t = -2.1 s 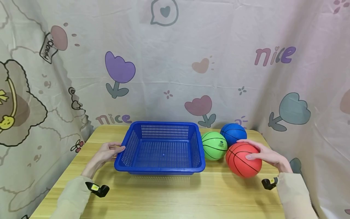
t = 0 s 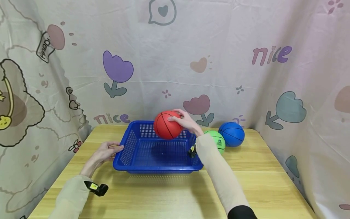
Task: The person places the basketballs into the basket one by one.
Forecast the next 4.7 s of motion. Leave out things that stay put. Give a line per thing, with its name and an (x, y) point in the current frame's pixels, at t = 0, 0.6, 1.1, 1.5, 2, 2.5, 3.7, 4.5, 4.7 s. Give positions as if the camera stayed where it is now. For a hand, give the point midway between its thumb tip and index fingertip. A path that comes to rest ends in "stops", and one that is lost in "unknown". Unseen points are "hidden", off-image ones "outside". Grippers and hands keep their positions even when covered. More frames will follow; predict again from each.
red basketball: (168, 125) (154, 133) (151, 137) (148, 139) (147, 140) (145, 140) stops
right hand: (166, 115) (152, 123) (149, 128) (147, 130) stops

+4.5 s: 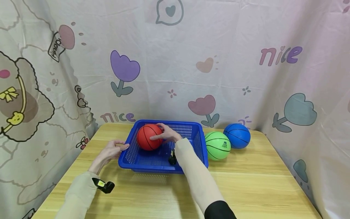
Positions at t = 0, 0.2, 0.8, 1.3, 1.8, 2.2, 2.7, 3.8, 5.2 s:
green basketball: (217, 146) (217, 146) (217, 146) (217, 146) (216, 146) (217, 147) (218, 149) (221, 154) (203, 140)
right hand: (149, 132) (150, 131) (179, 121) (214, 130) (213, 134) (214, 137) (215, 140) (220, 148) (205, 134)

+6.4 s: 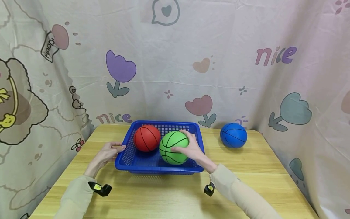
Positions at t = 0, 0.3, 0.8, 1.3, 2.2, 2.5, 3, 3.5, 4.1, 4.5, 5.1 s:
green basketball: (175, 148) (172, 149) (169, 152) (165, 153) stops
right hand: (172, 140) (169, 142) (166, 144) (164, 146) (162, 147) (162, 147) (162, 147) (162, 148) (168, 144) (205, 125) (233, 128)

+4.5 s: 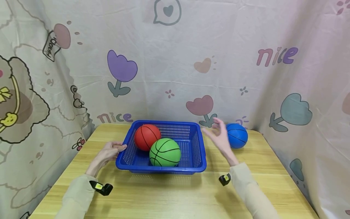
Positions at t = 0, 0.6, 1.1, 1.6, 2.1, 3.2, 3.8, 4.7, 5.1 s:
blue basketball: (235, 136) (234, 136) (235, 137) (235, 140) (233, 141) (234, 142) (232, 137) (213, 126) (203, 124)
right hand: (206, 125) (234, 129) (236, 129) (236, 131) (233, 133) (236, 134) (236, 129) (216, 119) (204, 117)

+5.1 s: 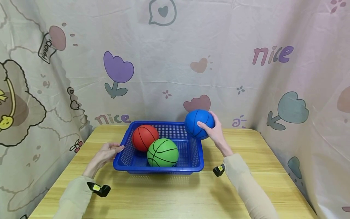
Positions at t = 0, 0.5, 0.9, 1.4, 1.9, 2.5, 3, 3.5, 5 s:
blue basketball: (200, 124) (189, 126) (186, 128) (184, 129) (183, 130) (181, 133) (181, 133) (181, 135) (181, 138)
right hand: (201, 117) (189, 118) (186, 120) (184, 122) (182, 123) (181, 125) (180, 127) (180, 128) (179, 132)

